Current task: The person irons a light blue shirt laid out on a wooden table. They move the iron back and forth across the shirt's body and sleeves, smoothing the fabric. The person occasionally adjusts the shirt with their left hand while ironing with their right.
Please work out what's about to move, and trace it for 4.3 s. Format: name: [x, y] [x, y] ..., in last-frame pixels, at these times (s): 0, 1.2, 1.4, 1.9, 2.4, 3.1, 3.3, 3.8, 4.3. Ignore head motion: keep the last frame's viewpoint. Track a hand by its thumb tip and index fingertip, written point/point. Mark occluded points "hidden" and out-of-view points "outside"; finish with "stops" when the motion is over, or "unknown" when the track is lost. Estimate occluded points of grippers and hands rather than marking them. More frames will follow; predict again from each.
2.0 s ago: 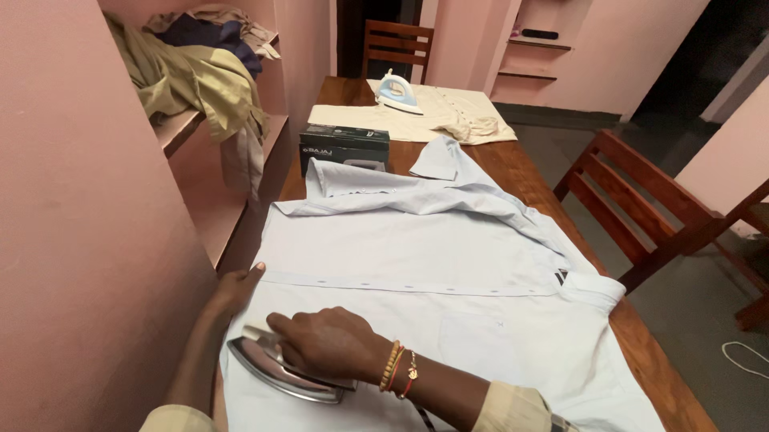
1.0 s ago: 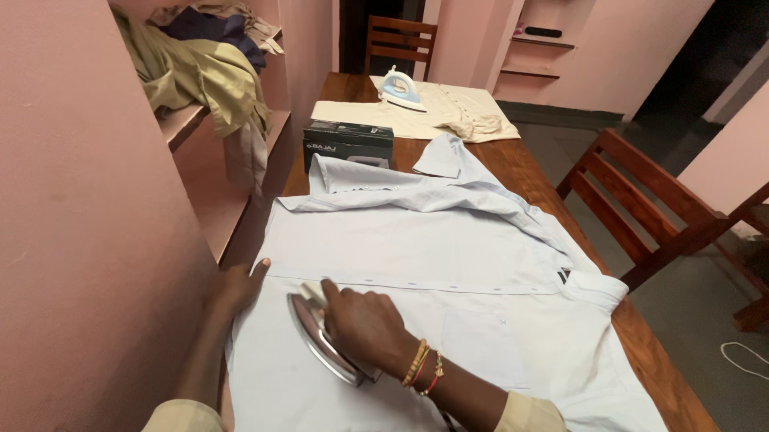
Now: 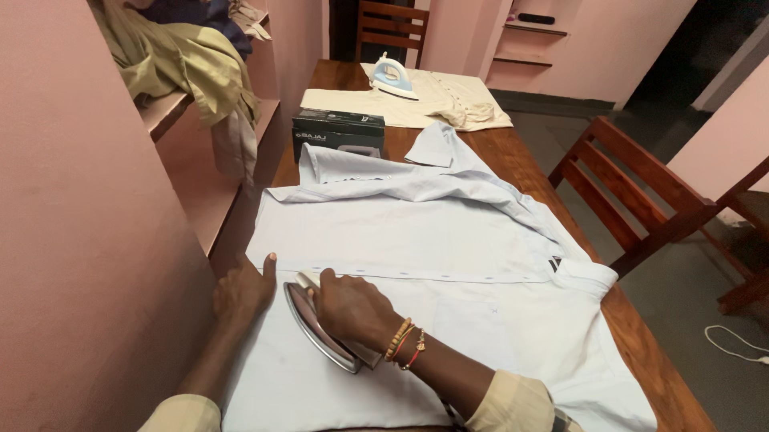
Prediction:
white and chrome iron: [329, 324] [382, 319] [380, 320] [351, 349] [340, 348] [332, 349] [337, 319] [342, 325] [345, 315]
right hand: [312, 291]/[332, 292] [374, 283]/[390, 291] [375, 286]/[389, 292] [331, 329]/[352, 326] [319, 326]/[337, 319] [310, 325]/[331, 320] [319, 288]/[340, 289] [318, 303]/[334, 288] [355, 308]/[346, 275]

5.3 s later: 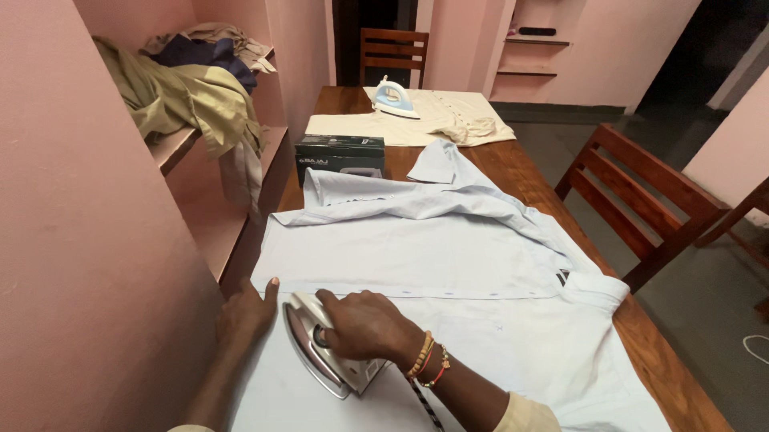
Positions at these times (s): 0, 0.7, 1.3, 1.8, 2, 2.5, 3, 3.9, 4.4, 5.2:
white and chrome iron: [333, 346] [354, 363] [355, 364] [362, 365] [349, 355] [363, 358] [366, 356] [359, 338] [358, 334] [383, 332]
left hand: [273, 281]/[248, 287] [293, 285]/[282, 266] [286, 283]/[279, 264] [285, 283]/[279, 264] [285, 285]/[278, 265] [297, 290]/[278, 266] stops
right hand: [326, 335]/[325, 296] [355, 352]/[336, 322] [353, 351]/[337, 321] [361, 350]/[346, 322] [346, 338]/[327, 308] [358, 339]/[348, 311] [352, 335]/[344, 297] [347, 312]/[340, 279] [345, 305]/[343, 281] [368, 307]/[376, 281]

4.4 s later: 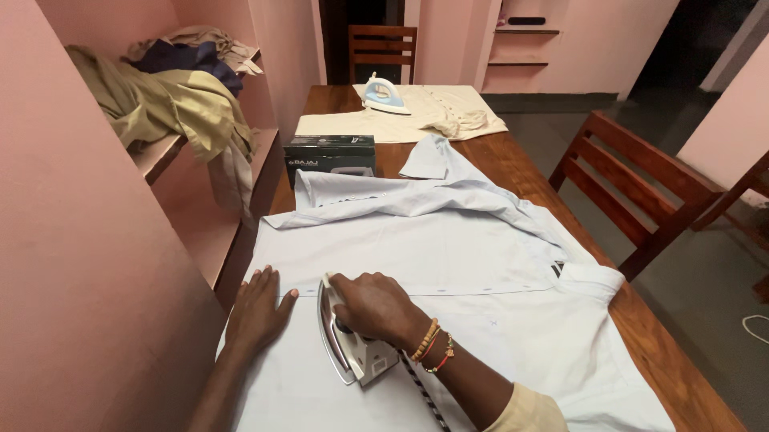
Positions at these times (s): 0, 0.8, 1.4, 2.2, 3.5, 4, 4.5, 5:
white and chrome iron: [354, 335] [380, 332] [404, 313] [337, 314] [478, 255] [437, 259] [359, 291] [369, 282]
left hand: [293, 293]/[272, 270] [293, 293]/[271, 271] [294, 294]/[272, 272] [282, 290]/[272, 271] [281, 291]/[270, 270] [301, 253]/[306, 239] [314, 248]/[311, 244] [322, 242]/[320, 239]
right hand: [340, 307]/[337, 282] [363, 307]/[370, 280] [397, 284]/[410, 261] [336, 295]/[326, 276] [481, 236]/[484, 222] [431, 240]/[434, 221] [354, 276]/[349, 251] [363, 265]/[366, 240]

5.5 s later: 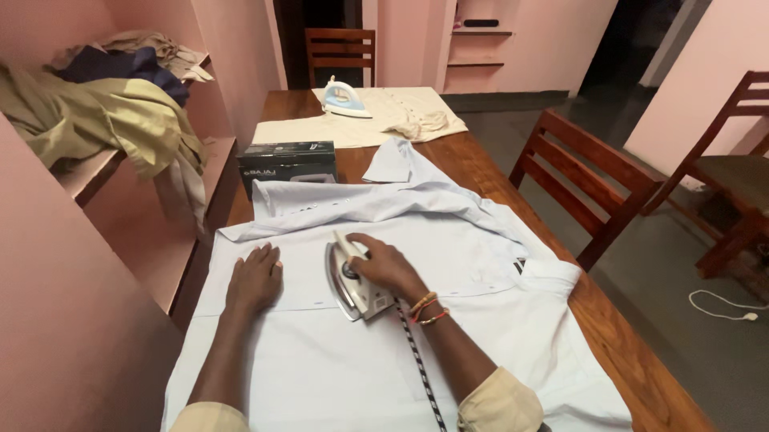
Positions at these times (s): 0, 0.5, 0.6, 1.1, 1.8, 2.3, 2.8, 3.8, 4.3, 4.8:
white and chrome iron: [357, 278] [435, 256] [448, 253] [422, 256] [325, 299] [362, 285] [407, 276] [488, 258] [454, 261] [310, 304]
left hand: [278, 263]/[275, 248] [276, 265]/[269, 255] [275, 267]/[269, 253] [275, 269]/[268, 254] stops
right hand: [351, 264]/[350, 237] [434, 240]/[434, 219] [448, 238]/[450, 218] [416, 239]/[417, 217] [316, 280]/[316, 258] [361, 265]/[355, 245] [409, 259]/[405, 240] [493, 240]/[494, 225] [450, 250]/[456, 227] [310, 289]/[304, 262]

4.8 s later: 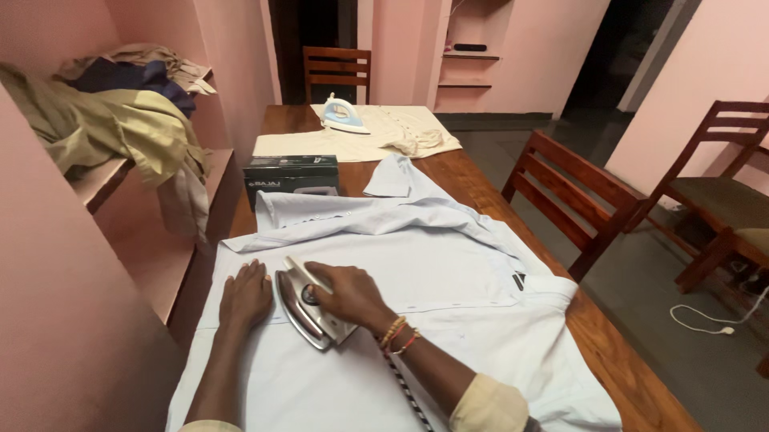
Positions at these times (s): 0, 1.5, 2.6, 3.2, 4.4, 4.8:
white and chrome iron: [312, 306] [419, 258] [345, 290] [352, 281] [458, 262] [461, 263]
right hand: [313, 291]/[307, 265] [417, 242]/[421, 227] [347, 273]/[342, 257] [351, 268]/[351, 249] [459, 249]/[463, 234] [462, 250]/[463, 234]

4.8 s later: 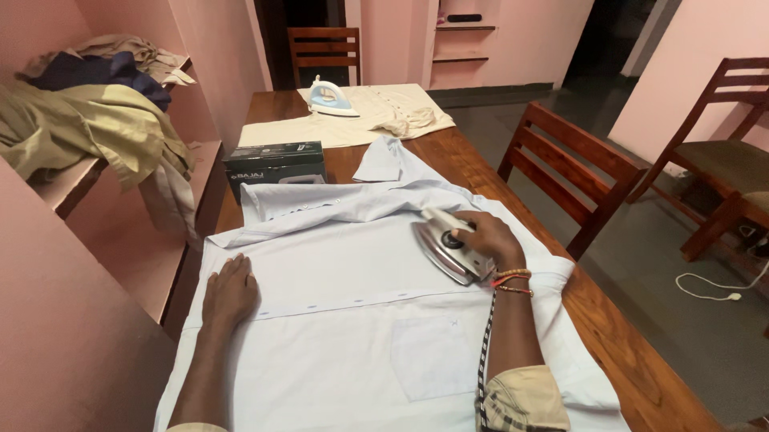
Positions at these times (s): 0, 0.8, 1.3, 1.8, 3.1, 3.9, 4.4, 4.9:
white and chrome iron: [452, 247] [320, 341] [291, 357] [319, 400] [406, 357] [448, 323] [467, 321] [417, 389]
right hand: [452, 234]/[453, 217] [334, 326]/[320, 307] [266, 339]/[297, 331] [299, 388]/[338, 375] [384, 329]/[419, 338] [431, 294]/[462, 301] [452, 290]/[483, 299] [404, 371]/[436, 364]

